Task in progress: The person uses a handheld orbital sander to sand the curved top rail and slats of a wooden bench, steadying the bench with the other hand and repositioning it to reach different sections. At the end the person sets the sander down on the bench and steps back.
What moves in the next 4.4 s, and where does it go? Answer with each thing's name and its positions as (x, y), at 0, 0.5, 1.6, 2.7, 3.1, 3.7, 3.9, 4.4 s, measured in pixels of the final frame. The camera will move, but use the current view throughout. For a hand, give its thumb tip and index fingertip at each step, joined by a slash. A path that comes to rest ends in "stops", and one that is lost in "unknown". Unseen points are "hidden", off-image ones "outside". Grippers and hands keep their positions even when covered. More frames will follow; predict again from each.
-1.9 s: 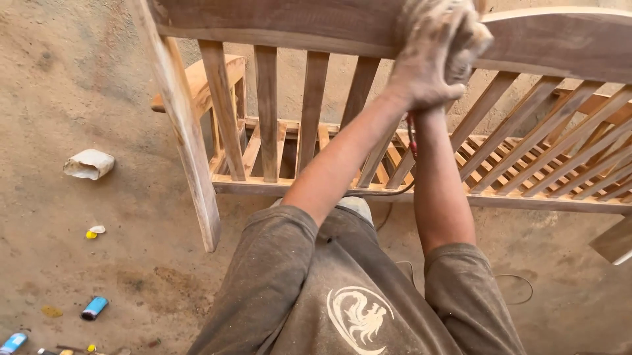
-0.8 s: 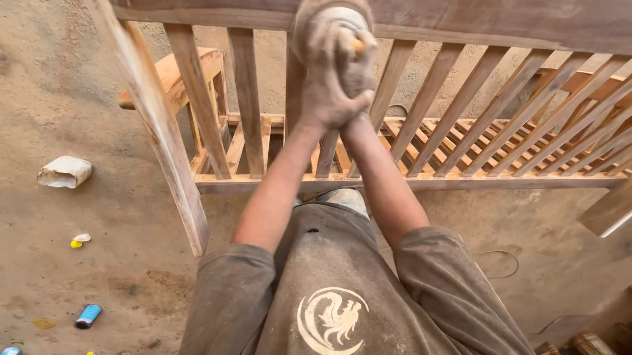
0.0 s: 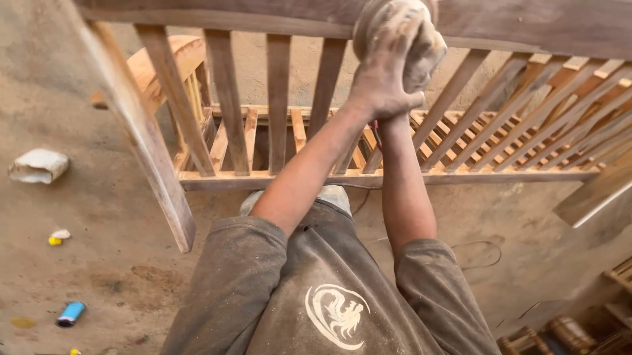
orange handheld orbital sander: (400, 28) outside outside outside (330, 10) (332, 14) (242, 3) (422, 7)
left hand: (421, 93)/(420, 11) (273, 38)/outside (380, 56)/outside (317, 92)/(326, 89) (327, 84)/(345, 88) (328, 83)/(353, 83) (282, 90)/(306, 83) (168, 137)/(151, 129)
right hand: (418, 63)/(398, 38) outside (323, 22)/outside (288, 15)/outside (321, 30)/outside (321, 28)/outside (247, 21)/outside (402, 9)/outside

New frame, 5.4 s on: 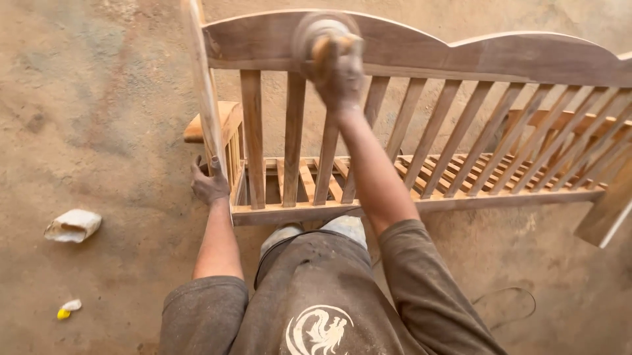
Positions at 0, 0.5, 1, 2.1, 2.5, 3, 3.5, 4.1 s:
orange handheld orbital sander: (328, 45) (427, 61) (292, 43) (370, 62) (419, 59) (465, 73) (500, 84) (433, 58)
left hand: (216, 155)/(198, 155) (223, 157)/(203, 159) (213, 159)/(196, 159) (202, 160)/(187, 169) (195, 163)/(183, 170) (192, 166)/(180, 176) (193, 168)/(182, 179) (208, 166)/(192, 171)
right hand: (314, 52)/(331, 33) (412, 55)/(451, 40) (292, 57)/(291, 34) (357, 64)/(383, 57) (403, 60)/(438, 53) unknown

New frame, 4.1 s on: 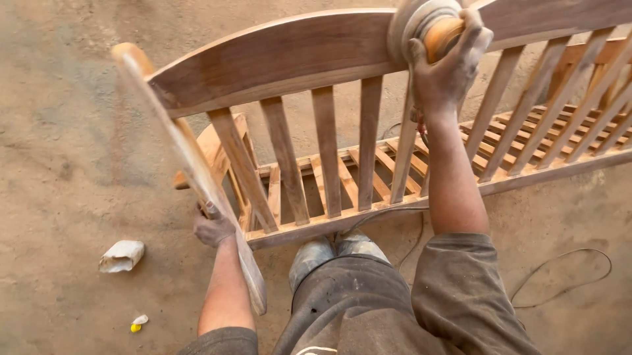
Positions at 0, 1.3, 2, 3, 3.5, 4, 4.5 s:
orange handheld orbital sander: (436, 35) (385, 58) (364, 74) (326, 49) (297, 49) (270, 60) (225, 74)
left hand: (211, 200)/(201, 203) (218, 205)/(211, 200) (215, 210)/(207, 208) (223, 208)/(214, 202) (226, 207)/(218, 200) (229, 207)/(220, 200) (228, 207)/(223, 202)
right hand: (413, 39)/(462, 8) (369, 71)/(408, 50) (353, 91)/(388, 59) (309, 66)/(345, 21) (284, 65)/(306, 17) (264, 78)/(279, 36) (223, 97)/(219, 54)

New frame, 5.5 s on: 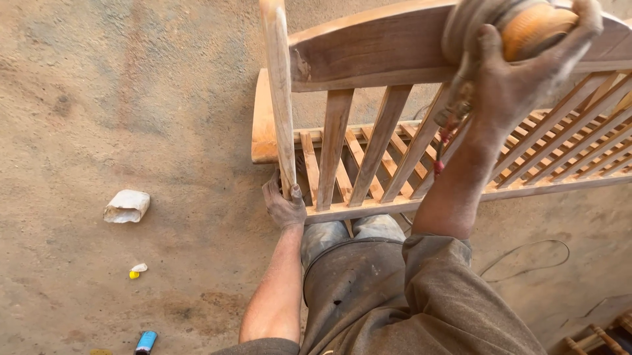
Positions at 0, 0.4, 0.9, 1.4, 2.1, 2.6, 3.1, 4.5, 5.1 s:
orange handheld orbital sander: (513, 32) (389, 53) (448, 63) (437, 63) (374, 70) (363, 53) (366, 46) (358, 59) (369, 15)
left hand: (299, 185)/(277, 172) (296, 185)/(272, 176) (302, 182)/(276, 170) (307, 180)/(281, 170) (311, 177)/(286, 167) (313, 174)/(288, 163) stops
right hand: (488, 39)/(579, 3) (374, 71)/(420, 29) (433, 85)/(459, 45) (429, 76)/(438, 44) (378, 84)/(368, 55) (369, 63)/(352, 36) (370, 60)/(356, 30) (362, 71)/(352, 44) (385, 17)/outside

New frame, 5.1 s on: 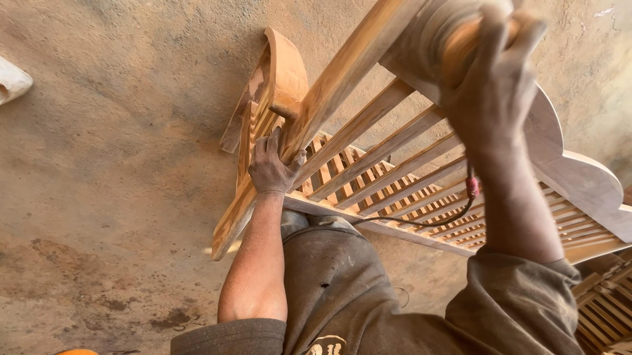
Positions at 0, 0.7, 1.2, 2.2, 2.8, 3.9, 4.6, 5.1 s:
orange handheld orbital sander: (468, 39) (432, 71) (458, 47) (425, 76) (425, 76) (434, 92) (425, 81) (430, 77)
right hand: (473, 50)/(498, 12) (424, 86)/(443, 58) (451, 63)/(478, 33) (413, 96)/(432, 59) (413, 95)/(432, 57) (415, 110)/(439, 84) (412, 88)/(426, 65) (420, 91)/(434, 63)

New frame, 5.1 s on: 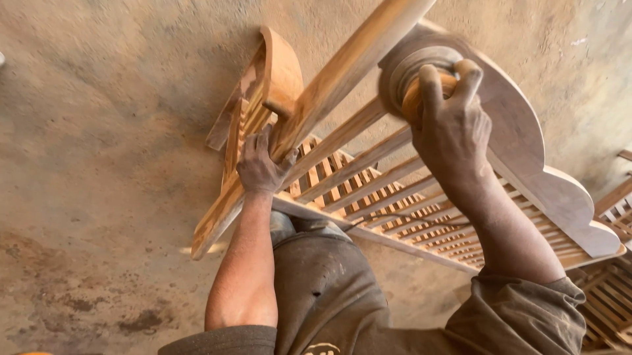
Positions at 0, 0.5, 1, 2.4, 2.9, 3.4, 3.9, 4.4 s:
orange handheld orbital sander: (425, 85) (428, 86) (436, 80) (438, 91) (427, 78) (413, 86) (431, 99) (418, 82)
left hand: (295, 150)/(267, 126) (294, 151)/(267, 126) (295, 150)/(268, 126) (293, 153)/(265, 128) (290, 152)/(262, 130) (288, 150)/(263, 126) (294, 139)/(265, 113) (457, 136)/(437, 59)
right hand: (415, 97)/(430, 71) (424, 100)/(440, 74) (431, 93)/(445, 67) (428, 97)/(447, 81) (405, 90)/(444, 74) (393, 103)/(433, 72) (404, 108)/(454, 80) (418, 94)/(426, 54)

